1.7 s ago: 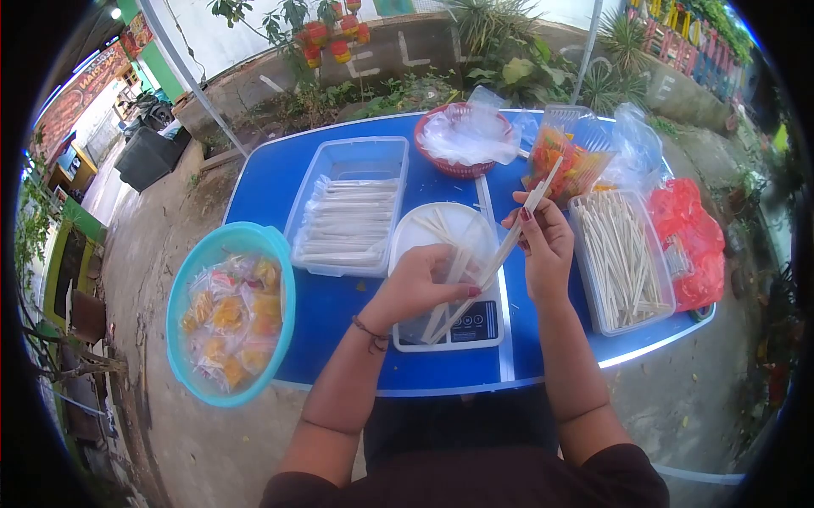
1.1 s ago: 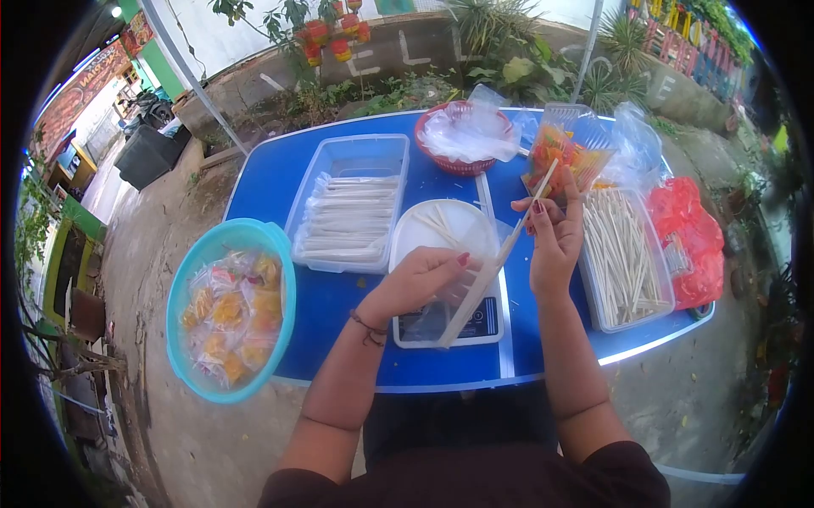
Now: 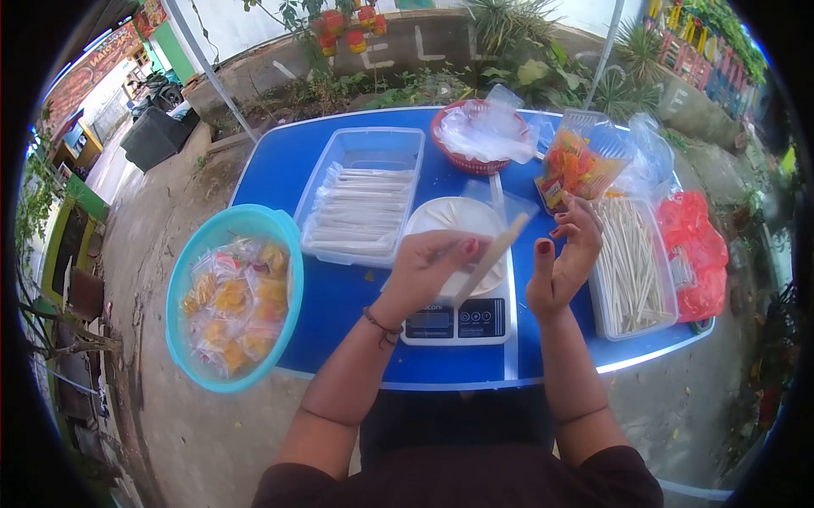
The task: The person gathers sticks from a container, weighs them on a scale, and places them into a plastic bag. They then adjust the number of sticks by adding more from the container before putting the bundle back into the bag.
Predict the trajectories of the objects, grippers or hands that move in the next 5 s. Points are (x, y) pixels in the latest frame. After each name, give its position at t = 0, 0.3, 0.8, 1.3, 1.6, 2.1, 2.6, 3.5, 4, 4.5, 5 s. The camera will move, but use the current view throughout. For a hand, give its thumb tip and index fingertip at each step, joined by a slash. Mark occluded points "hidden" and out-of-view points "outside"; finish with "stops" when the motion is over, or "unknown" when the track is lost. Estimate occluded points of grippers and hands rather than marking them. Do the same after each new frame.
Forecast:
clear plastic bag: (481, 244) (457, 222) (466, 222) (461, 213) (479, 221) (479, 220) (422, 197) (421, 210) (425, 212) (425, 221) (430, 221)
bundle of pale sticks: (491, 258) (474, 234) (473, 232) (469, 220) (487, 234) (483, 240) (447, 214) (439, 226) (443, 230) stops
small bunch of pale sticks: (443, 221) (443, 221) (443, 221) (443, 221) (443, 221) (443, 221) (443, 221) (467, 240) (466, 243) (469, 245) (471, 246)
left hand: (473, 246)/(485, 242) (452, 228)/(463, 218) (459, 234)/(463, 225) (457, 230)/(461, 223) (469, 242)/(473, 234) (469, 243)/(474, 237) (434, 212)/(439, 202) (427, 210)/(433, 207) (430, 212)/(437, 209) stops
right hand: (547, 233)/(563, 215) (473, 261)/(482, 248) (482, 249)/(489, 245) (476, 253)/(492, 216) (489, 250)/(545, 192) (493, 253)/(527, 199) (463, 268)/(471, 250) (475, 263)/(491, 255) (482, 261)/(492, 263) stops

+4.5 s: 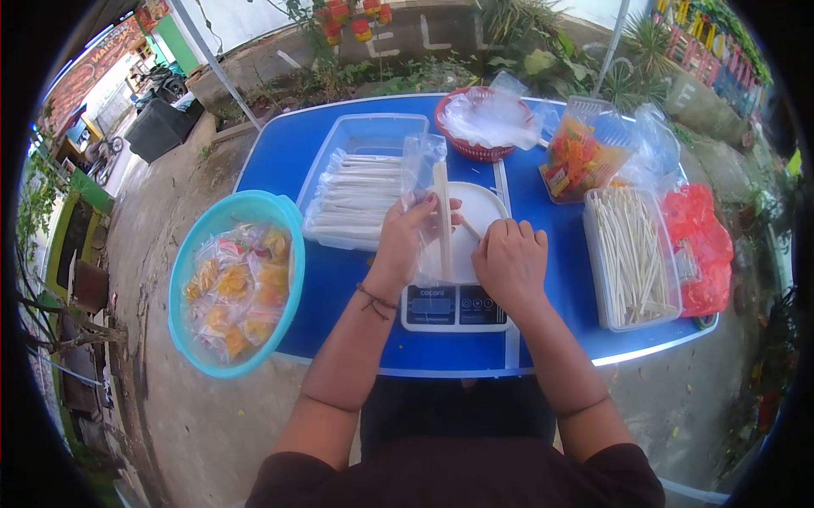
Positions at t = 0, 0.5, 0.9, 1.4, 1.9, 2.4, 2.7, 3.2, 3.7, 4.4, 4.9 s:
clear plastic bag: (427, 206) (432, 206) (440, 216) (440, 217) (441, 225) (448, 227) (455, 231) (476, 248) (467, 226) (478, 246) (483, 243)
bundle of pale sticks: (444, 221) (445, 218) (456, 229) (455, 231) (452, 238) (458, 240) (463, 245) (476, 268) (463, 242) (478, 256) (489, 253)
small bunch of pale sticks: (472, 231) (468, 233) (473, 242) hidden hidden hidden (461, 213) (495, 238) (564, 197) (561, 197) (548, 214)
left hand: (427, 195)/(446, 194) (429, 198)/(445, 195) (445, 206)/(459, 204) (448, 207)/(460, 203) (446, 211)/(455, 209) (454, 214)/(464, 209) (458, 219)/(465, 215) (475, 245)/(492, 239) (469, 224)/(468, 221) (483, 252)/(483, 249) (479, 242)/(487, 240)
right hand: (488, 245)/(496, 245) (489, 246)/(496, 248) (487, 246)/(497, 246) (490, 247)/(499, 250) (496, 244)/(502, 242) (483, 241)/(491, 239) (479, 243)/(485, 241) (499, 231)/(486, 223) (581, 186)/(573, 183) (553, 194)/(542, 195) (554, 191)/(558, 169)

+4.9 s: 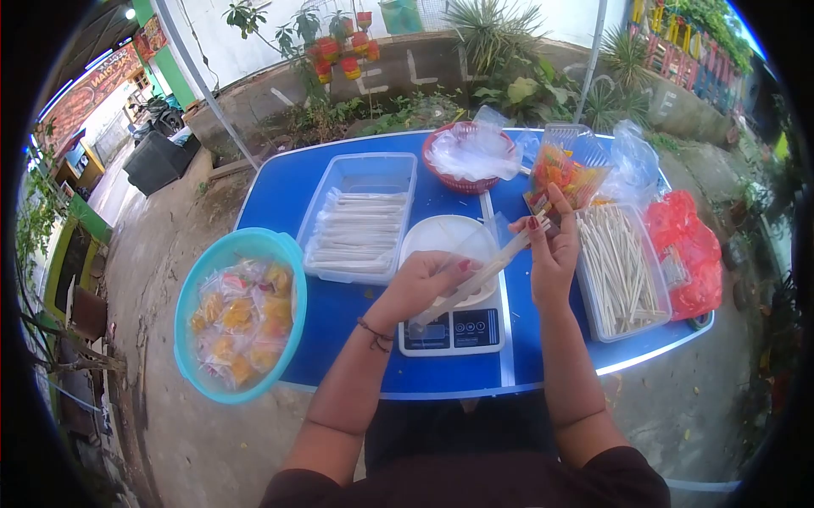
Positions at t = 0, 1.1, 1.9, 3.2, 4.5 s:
clear plastic bag: (471, 269) (418, 237) (442, 256) (464, 279) (467, 270)
bundle of pale sticks: (477, 278) (438, 240) (457, 263) (469, 294) (471, 281)
left hand: (467, 269)/(475, 267) (414, 227)/(423, 221) (439, 243)/(449, 241) (468, 276)/(467, 270) (468, 277)/(469, 261)
right hand: (533, 217)/(535, 196) (494, 274)/(498, 279) (464, 270)/(461, 266) (529, 222)/(527, 206) (501, 241)/(500, 240)

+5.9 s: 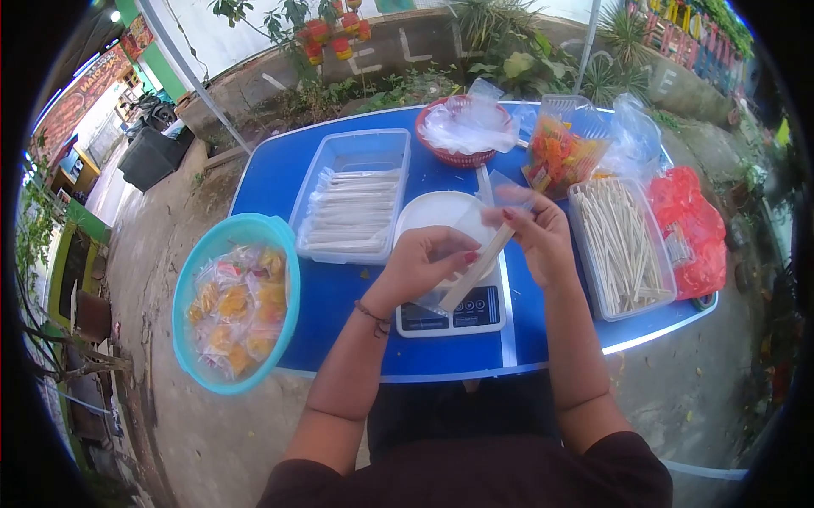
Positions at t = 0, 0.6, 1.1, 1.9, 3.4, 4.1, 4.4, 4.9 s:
clear plastic bag: (476, 248) (509, 207) (485, 208) (425, 203) (440, 204) (412, 199) (407, 201) (413, 221)
bundle of pale sticks: (478, 267) (509, 226) (487, 224) (443, 204) (453, 212) (438, 204) (432, 204) (428, 210)
left hand: (470, 261)/(473, 248) (457, 233)/(466, 227) (455, 232)/(463, 225) (430, 215)/(424, 198) (440, 221)/(438, 206) (422, 213)/(420, 198) (417, 211)/(414, 200) (395, 203)/(392, 189)
right hand: (511, 208)/(503, 193) (519, 199)/(509, 190) (477, 222)/(484, 192) (446, 258)/(447, 230) (466, 239)/(483, 186) (456, 245)/(447, 211) (456, 249)/(442, 207) (462, 256)/(441, 217)

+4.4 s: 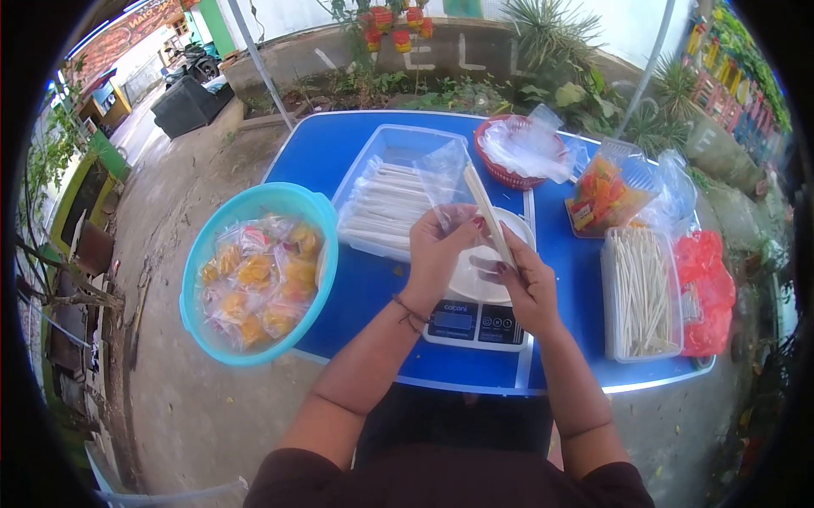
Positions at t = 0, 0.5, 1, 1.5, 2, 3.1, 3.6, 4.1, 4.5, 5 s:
clear plastic bag: (466, 210) (467, 231) (469, 231) (474, 223) (472, 228) (470, 223) (477, 222) (460, 202) (474, 207) (476, 210)
bundle of pale sticks: (490, 218) (484, 224) (489, 225) (495, 222) (492, 236) (487, 229) (487, 221) (468, 204) (482, 214) (489, 219)
left hand: (473, 222)/(472, 210) (455, 209)/(453, 194) (445, 195)/(450, 186) (479, 222)/(483, 213) (465, 215)/(474, 212) (472, 211)/(477, 198) (471, 212)/(476, 203) (448, 198)/(449, 191) (471, 213)/(475, 205) (478, 219)/(482, 212)
right hand: (502, 267)/(500, 223) (506, 274)/(495, 232) (512, 271)/(499, 232) (510, 263)/(505, 224) (510, 269)/(499, 231) (508, 261)/(502, 227) (506, 261)/(498, 239) (516, 252)/(518, 234) (504, 260)/(505, 242) (504, 260)/(508, 233)

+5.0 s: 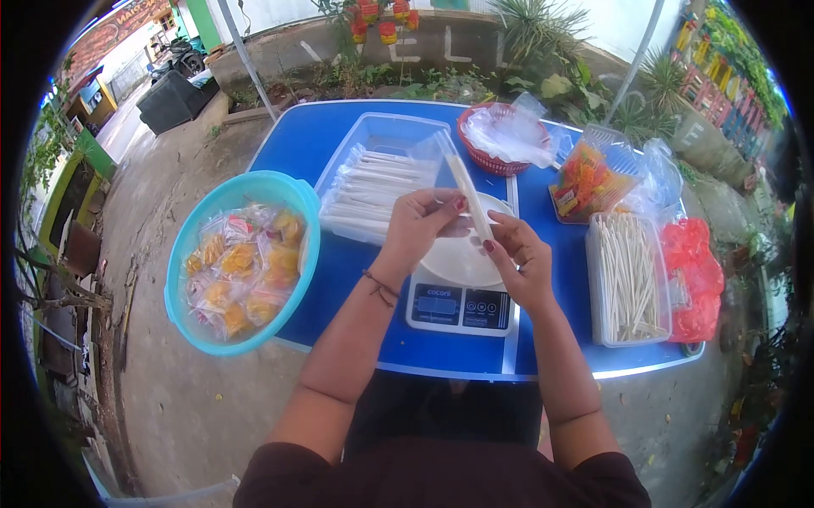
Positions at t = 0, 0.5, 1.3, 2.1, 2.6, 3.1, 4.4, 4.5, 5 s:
clear plastic bag: (458, 193) (467, 201) (472, 207) (464, 202) (453, 194) (451, 195) (393, 109) (377, 100) (383, 143)
bundle of pale sticks: (471, 202) (481, 211) (478, 215) (470, 209) (463, 201) (461, 203) (399, 115) (383, 105) (389, 145)
left hand: (460, 202)/(464, 195) (466, 208)/(468, 199) (470, 208)/(471, 205) (463, 201)/(463, 196) (445, 188)/(448, 173) (435, 185)/(440, 170) (410, 143)/(396, 125) (390, 138)/(380, 117) (391, 171)/(375, 146)
right hand: (487, 243)/(491, 216) (496, 242)/(496, 221) (495, 239)/(493, 219) (494, 240)/(492, 225) (509, 230)/(502, 225) (510, 232)/(501, 231) (428, 138)/(427, 129) (412, 126)/(408, 117) (413, 151)/(405, 143)

